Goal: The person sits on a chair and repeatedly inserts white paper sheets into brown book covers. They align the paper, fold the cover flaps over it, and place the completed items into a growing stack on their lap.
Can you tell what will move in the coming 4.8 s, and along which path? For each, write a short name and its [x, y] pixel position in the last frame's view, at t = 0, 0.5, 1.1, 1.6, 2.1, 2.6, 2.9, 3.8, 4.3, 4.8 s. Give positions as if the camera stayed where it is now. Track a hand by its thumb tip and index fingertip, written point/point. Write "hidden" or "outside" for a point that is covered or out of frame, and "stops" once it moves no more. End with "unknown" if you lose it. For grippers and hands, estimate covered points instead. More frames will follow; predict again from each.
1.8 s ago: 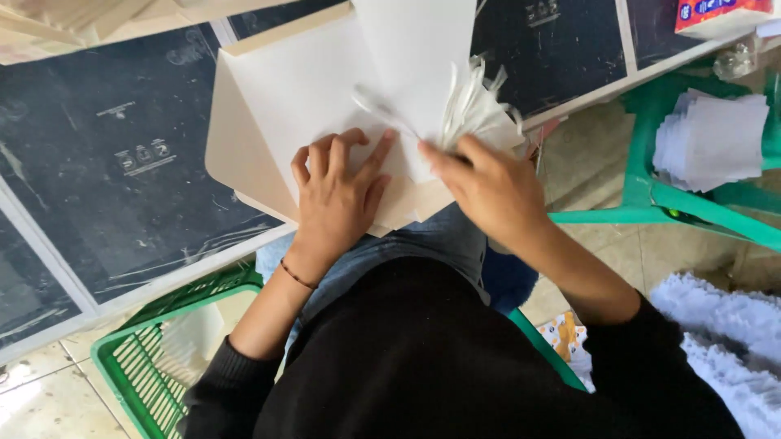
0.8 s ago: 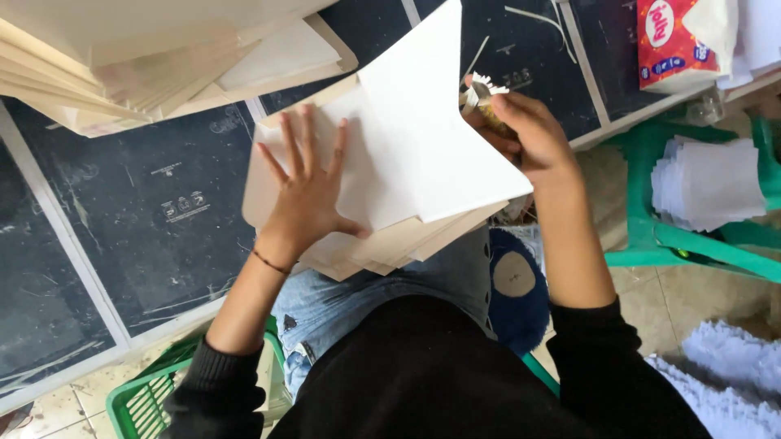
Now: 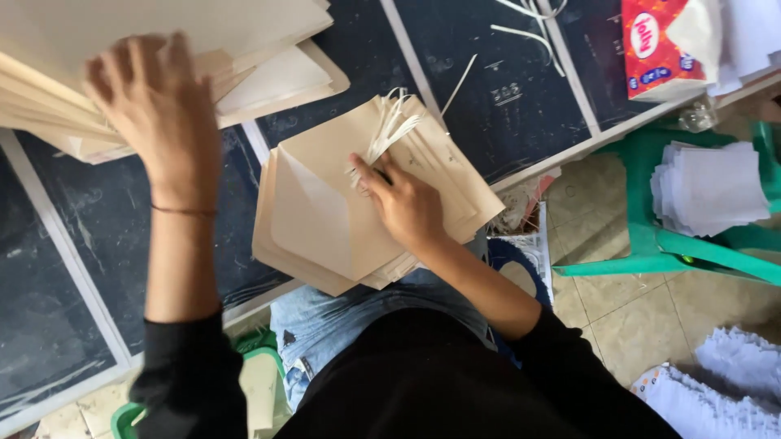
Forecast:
bunch of white tape backing strips: [387, 132] [417, 117] [453, 99] [431, 59] [451, 201] [455, 201] [609, 77] [397, 129] [394, 128] [393, 120]
tan envelope with white inside: [159, 34] [354, 166] [359, 173] [363, 185] [361, 184] [372, 179] [375, 171] [371, 193] [370, 194] [388, 245]
tan envelope with white inside: hidden [188, 38] [188, 38] [188, 38] [188, 38] [188, 38] [188, 38] [188, 38] outside [361, 103]
left hand: [195, 89]/[180, 50] [372, 236]/[359, 242] [388, 246]/[376, 220] [388, 244]/[381, 206] [389, 241]/[382, 203] [385, 245]/[384, 204] [362, 252]/[378, 200] [361, 225]/[364, 168] [229, 89]/[207, 60] [332, 218]/[329, 211]
right hand: [367, 187]/[350, 158] [381, 168]/[366, 142] [424, 147]/[407, 124] [407, 110]/[390, 82] [440, 247]/[418, 230] [438, 246]/[420, 229] [563, 110]/[570, 106] [370, 185]/[357, 157] [372, 180]/[360, 156] [395, 187]/[369, 159]

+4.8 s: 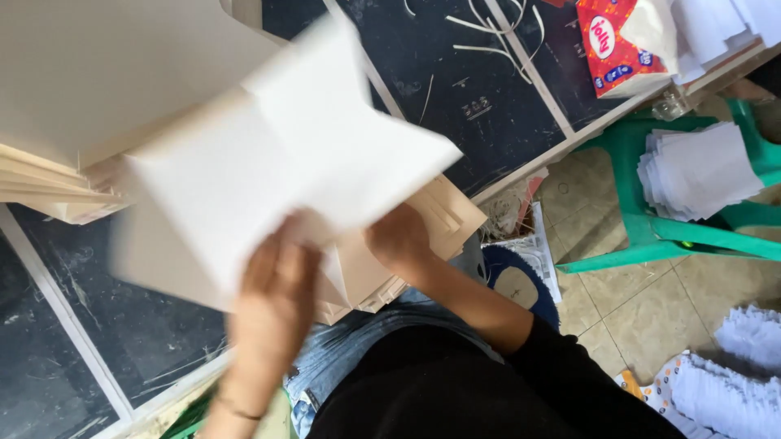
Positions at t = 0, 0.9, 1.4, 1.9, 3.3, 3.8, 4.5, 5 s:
bunch of white tape backing strips: [364, 146] [361, 132] [391, 86] [433, 229] [375, 157] [374, 159] [520, 73] [384, 109]
tan envelope with white inside: [269, 171] [323, 214] [314, 230] [324, 231] [356, 221] [334, 240] hidden hidden
tan envelope with white inside: [110, 67] [110, 67] [110, 67] [110, 67] [110, 67] [125, 107] [348, 200] [341, 213]
left hand: [308, 251]/[304, 246] [367, 270]/[362, 238] [372, 269]/[375, 240] [374, 261]/[375, 234] [355, 251]/[354, 203] [152, 128]/[165, 135] [374, 259]/[360, 267] [372, 266]/[372, 227]
right hand: [376, 209]/[347, 186] [352, 181]/[334, 159] [389, 131]/[372, 108] [425, 270]/[402, 259] [357, 211]/[340, 187] [362, 203]/[344, 184] [460, 109]/[459, 94] [355, 155]/[341, 139]

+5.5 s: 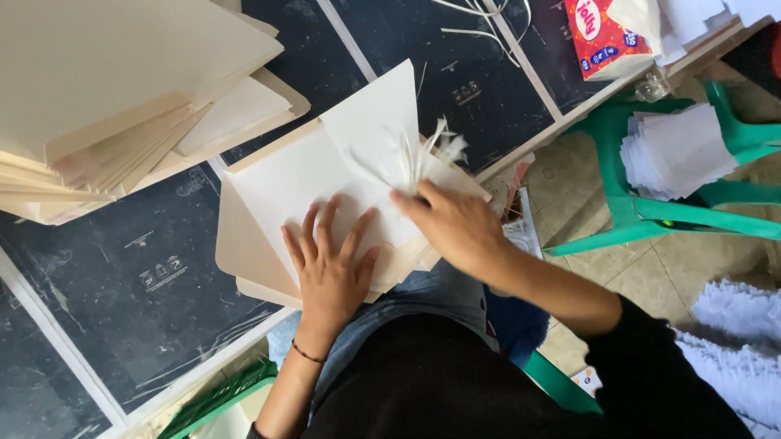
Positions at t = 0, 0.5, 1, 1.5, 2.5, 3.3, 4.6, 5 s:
bunch of white tape backing strips: [417, 161] [437, 204] [531, 80] [434, 101] [367, 136] [519, 44] [447, 188] [433, 189]
tan envelope with white inside: [342, 189] [340, 189] [345, 181] [358, 171] [339, 202] hidden hidden hidden
tan envelope with white inside: [116, 61] [116, 61] [116, 61] [116, 61] [110, 79] [328, 179] [340, 187] [340, 185]
left hand: [373, 250]/[371, 208] [379, 246]/[372, 208] [351, 269]/[363, 212] [380, 269]/[339, 155] [151, 112]/[150, 93] [367, 245]/[351, 224] [383, 234]/[380, 195] [373, 243]/[380, 198]
right hand: [412, 210]/[393, 195] [432, 254]/[409, 237] [514, 126]/[510, 117] [442, 118]/[426, 123] [350, 189]/[335, 164] [475, 92]/[467, 58] [428, 237]/[406, 220] [423, 228]/[404, 212]

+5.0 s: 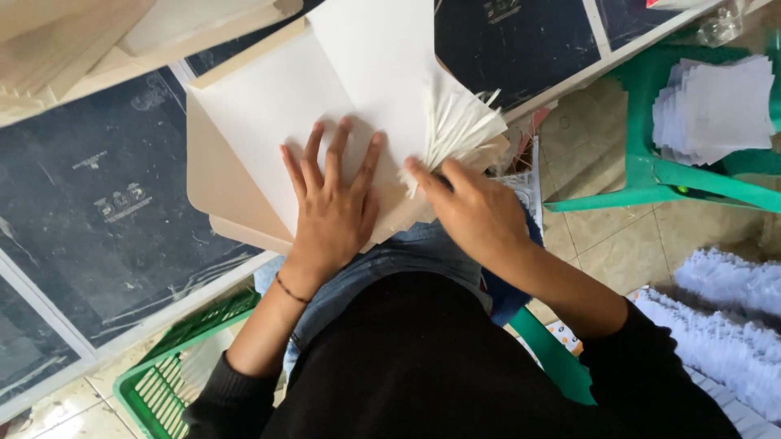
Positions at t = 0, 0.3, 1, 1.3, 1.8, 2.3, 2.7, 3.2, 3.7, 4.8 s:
bunch of white tape backing strips: [449, 132] outside [394, 41] [384, 50] [475, 7] outside [402, 9] [465, 15] [453, 152] [412, 29]
tan envelope with white inside: [336, 116] [342, 99] [355, 143] [350, 146] [364, 184] hidden hidden hidden hidden hidden
tan envelope with white inside: outside outside outside outside [229, 19] [363, 115] [335, 131] [351, 118] [348, 127] [351, 148]
left hand: [371, 190]/[384, 137] [354, 206]/[341, 109] [334, 176]/[334, 125] [244, 71]/[230, 55] [260, 140]/[241, 135] [374, 191]/[359, 181] [382, 186]/[366, 139] [384, 189]/[366, 141] [383, 184]/[368, 138] [366, 196]/[341, 99]
right hand: [431, 178]/[411, 156] [549, 10]/outside [356, 122]/[334, 83] [355, 122]/[337, 86] [373, 131]/[362, 122] [512, 21]/outside [380, 77]/[351, 52] [427, 102]/[402, 78] [439, 205]/[419, 187] [371, 108]/[353, 81]

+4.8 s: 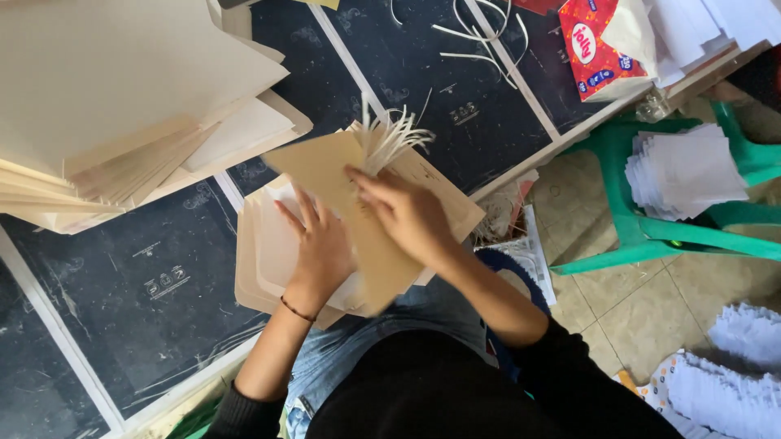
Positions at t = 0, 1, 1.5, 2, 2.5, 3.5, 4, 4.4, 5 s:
bunch of white tape backing strips: [386, 140] [378, 158] [445, 100] [378, 131] [404, 119] [545, 80] [380, 137] [357, 163] [448, 110]
tan envelope with white inside: [122, 76] [151, 110] [328, 208] [333, 213] [330, 206] [347, 201] [348, 216] [332, 221] [352, 261]
tan envelope with white inside: hidden hidden [122, 103] [122, 103] [122, 103] [122, 103] [122, 103] [122, 103] [228, 181]
left hand: [367, 266]/[342, 189] [199, 169]/[192, 190] [367, 275]/[354, 284] [374, 265]/[370, 232] [373, 262]/[368, 234] [349, 286]/[330, 200] [371, 277]/[330, 192] [324, 246]/[316, 207] [294, 235]/[288, 245]
right hand: [361, 195]/[346, 177] [367, 205]/[342, 182] [419, 152]/[401, 135] [365, 181]/[344, 161] [398, 158]/[376, 142] [492, 124]/[484, 98] [361, 192]/[346, 176] [342, 218]/[325, 194] [356, 203]/[339, 184]

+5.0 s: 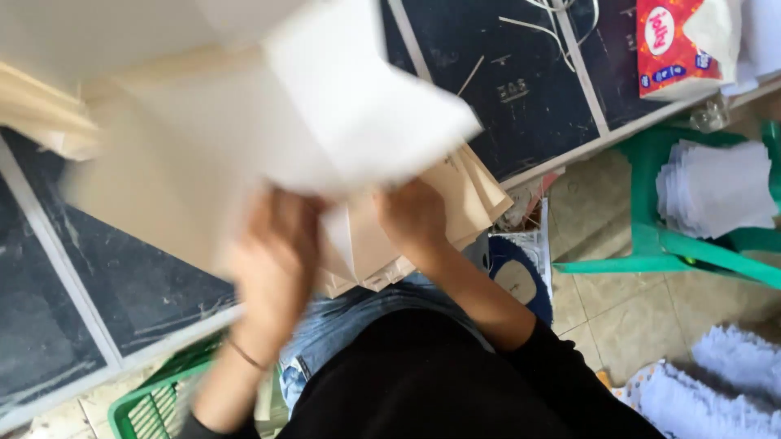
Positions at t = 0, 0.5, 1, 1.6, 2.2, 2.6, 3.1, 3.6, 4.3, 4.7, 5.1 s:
bunch of white tape backing strips: [510, 87] [664, 29] [401, 67] [450, 194] [573, 82] [479, 97] [397, 124] [397, 127] [592, 34] [405, 75] [426, 101]
tan envelope with white inside: [269, 134] [357, 165] [349, 179] [339, 186] [346, 179] [368, 174] [363, 196] [368, 200] hidden hidden hidden
tan envelope with white inside: [122, 30] [122, 30] [122, 30] [122, 30] [122, 30] [122, 30] [122, 30] [144, 42] [357, 177] [352, 185] [340, 186]
left hand: [318, 200]/[310, 210] [387, 233]/[374, 231] [388, 234]/[377, 188] [395, 231]/[376, 186] [351, 251]/[367, 183] [390, 255]/[364, 146] [350, 226]/[350, 180] [213, 102]/[206, 98] [384, 241]/[370, 223] [388, 240]/[383, 197] [387, 241]/[380, 197]
right hand: [382, 174]/[369, 150] [581, 72]/[585, 29] [383, 116]/[363, 91] [441, 239]/[417, 225] [560, 104]/[551, 77] [480, 120]/[470, 136] [368, 181]/[352, 153] [372, 181]/[357, 154] [530, 76]/[522, 35] [391, 131]/[369, 103] [416, 141]/[387, 121]

